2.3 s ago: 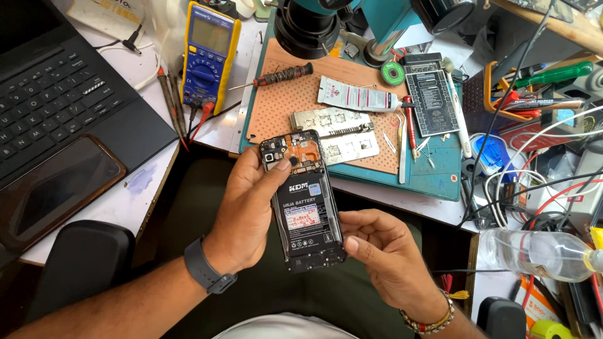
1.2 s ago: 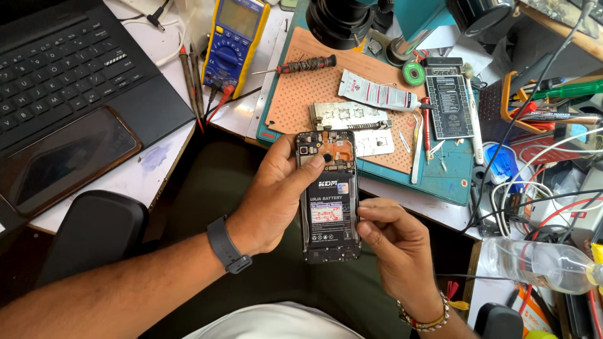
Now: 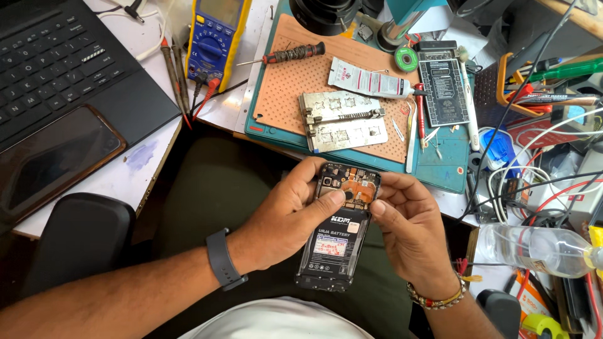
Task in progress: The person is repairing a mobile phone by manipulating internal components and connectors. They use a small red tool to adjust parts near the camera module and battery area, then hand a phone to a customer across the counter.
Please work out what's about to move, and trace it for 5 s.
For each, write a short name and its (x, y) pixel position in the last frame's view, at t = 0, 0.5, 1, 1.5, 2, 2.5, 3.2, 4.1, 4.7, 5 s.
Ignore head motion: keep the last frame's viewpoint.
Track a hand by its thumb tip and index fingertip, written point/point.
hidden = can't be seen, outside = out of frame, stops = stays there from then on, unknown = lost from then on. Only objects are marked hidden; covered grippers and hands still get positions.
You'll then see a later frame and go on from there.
opened smartphone with exposed battery: (338, 226) (339, 230) (337, 228) (338, 228) (331, 221) (321, 202) (315, 190) (315, 190) (320, 196) (326, 209)
left hand: (342, 193)/(350, 178) (344, 202)/(352, 174) (339, 200)/(348, 171) (339, 201)/(346, 172) (330, 187)/(336, 169) (315, 166)/(319, 152) (301, 155)/(304, 139) (298, 153)/(302, 141) (312, 160)/(317, 143) (319, 171)/(326, 156)
right hand: (380, 205)/(381, 177) (379, 207)/(384, 177) (378, 211)/(378, 175) (379, 214)/(376, 173) (362, 233)/(367, 165) (357, 252)/(347, 181) (356, 234)/(344, 189) (362, 229)/(348, 184) (358, 248)/(345, 188) (358, 241)/(350, 201)

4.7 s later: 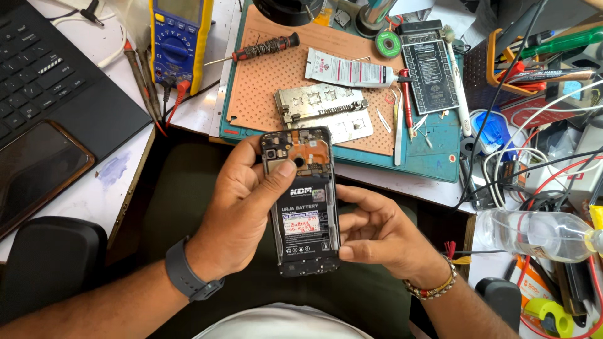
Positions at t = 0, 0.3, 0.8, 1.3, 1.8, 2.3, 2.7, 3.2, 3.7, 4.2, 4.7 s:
opened smartphone with exposed battery: (301, 201) (310, 213) (317, 231) (318, 229) (319, 227) (319, 247) (319, 260) (319, 262) stops
left hand: (287, 165)/(293, 145) (297, 177)/(304, 158) (311, 192)/(322, 172) (312, 195)/(322, 171) (316, 202)/(322, 161) (313, 215)/(320, 188) (336, 244)/(322, 225) (333, 237)/(325, 234) (333, 239)/(325, 238) (335, 242)/(328, 237) (338, 242)/(332, 234)
right hand: (346, 251)/(330, 188) (347, 243)/(337, 201) (354, 221)/(359, 195) (353, 221)/(358, 202) (359, 213)/(374, 180) (345, 222)/(334, 184) (341, 240)/(330, 203) (343, 240)/(330, 207) (347, 245)/(330, 211) (341, 248)/(334, 218) (340, 250)/(336, 220)

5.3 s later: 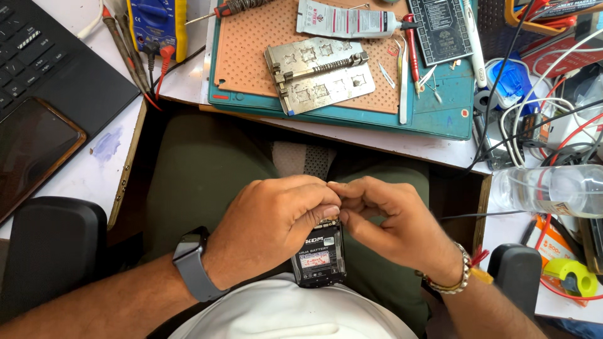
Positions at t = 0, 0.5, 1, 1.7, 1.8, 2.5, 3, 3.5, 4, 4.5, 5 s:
left hand: (335, 212)/(332, 204) (337, 216)/(332, 207) (334, 215)/(330, 207) (332, 213)/(329, 209) (332, 213)/(329, 207) (330, 212)/(325, 210) (331, 212)/(325, 209) (329, 208)/(314, 176) (322, 205)/(310, 174) (322, 208)/(311, 181) (323, 208)/(313, 181)
right hand: (346, 218)/(334, 190) (349, 217)/(338, 193) (349, 222)/(335, 190) (342, 223)/(336, 190) (341, 220)/(338, 191) (350, 216)/(330, 189) (345, 219)/(328, 188) (340, 228)/(320, 181) (341, 223)/(321, 177) (333, 219)/(322, 184) (333, 216)/(321, 190)

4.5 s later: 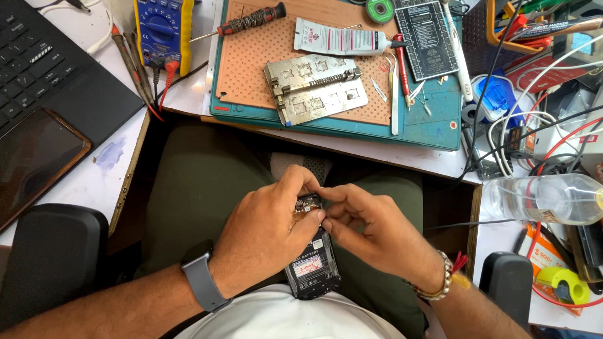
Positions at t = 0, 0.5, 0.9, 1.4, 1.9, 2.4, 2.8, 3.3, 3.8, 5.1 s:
opened smartphone with exposed battery: (308, 250) (310, 249) (310, 249) (310, 250) (312, 247) (312, 248) (308, 252) (311, 257) (316, 260) (319, 263)
left hand: (318, 216)/(308, 190) (319, 215)/(310, 189) (318, 214)/(309, 188) (320, 217)/(311, 188) (322, 221)/(313, 186) (322, 222)/(311, 193) (317, 222)/(308, 191) (323, 229)/(316, 196) (331, 231)/(320, 198) (331, 232)/(331, 186)
right hand: (329, 227)/(319, 193) (329, 224)/(317, 199) (328, 225)/(317, 190) (329, 229)/(314, 192) (333, 227)/(319, 188) (334, 229)/(322, 185) (334, 231)/(321, 184) (338, 244)/(330, 196) (350, 288)/(337, 230) (345, 228)/(343, 194)

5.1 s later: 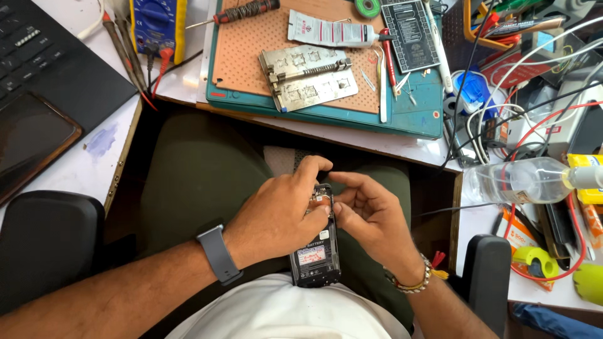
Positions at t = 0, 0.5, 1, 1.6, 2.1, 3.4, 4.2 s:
opened smartphone with exposed battery: (313, 240) (314, 241) (315, 243) (320, 252) (321, 252) (326, 251) (328, 242)
left hand: (325, 208)/(324, 166) (323, 208)/(323, 166) (325, 209)/(323, 168) (329, 216)/(332, 171) (327, 219)/(334, 178) (335, 218)/(337, 182) (336, 227)/(339, 193)
right hand: (336, 208)/(333, 177) (340, 211)/(332, 186) (342, 211)/(334, 190) (338, 213)/(336, 196) (335, 217)/(340, 203) (345, 221)/(342, 200) (350, 229)/(343, 210)

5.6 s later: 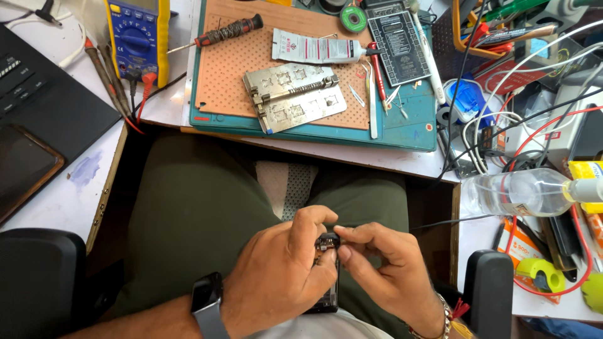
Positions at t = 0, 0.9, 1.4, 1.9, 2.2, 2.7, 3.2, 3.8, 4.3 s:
opened smartphone with exposed battery: (324, 272) (327, 276) (330, 277) (331, 279) (332, 279) stops
left hand: (332, 256)/(323, 212) (329, 249)/(330, 219) (329, 250)/(328, 224) (332, 253)/(330, 232) (333, 252)/(328, 230) (336, 255)/(329, 234) (336, 252)/(329, 233) (336, 254)/(329, 237) (330, 259)/(328, 243)
right hand: (345, 251)/(340, 234) (342, 250)/(342, 239) (342, 252)/(340, 241) (341, 253)/(340, 246) (342, 253)/(342, 243) (344, 252)/(343, 245) (344, 250)/(343, 244) (342, 252)/(342, 246) (341, 254)/(338, 247)

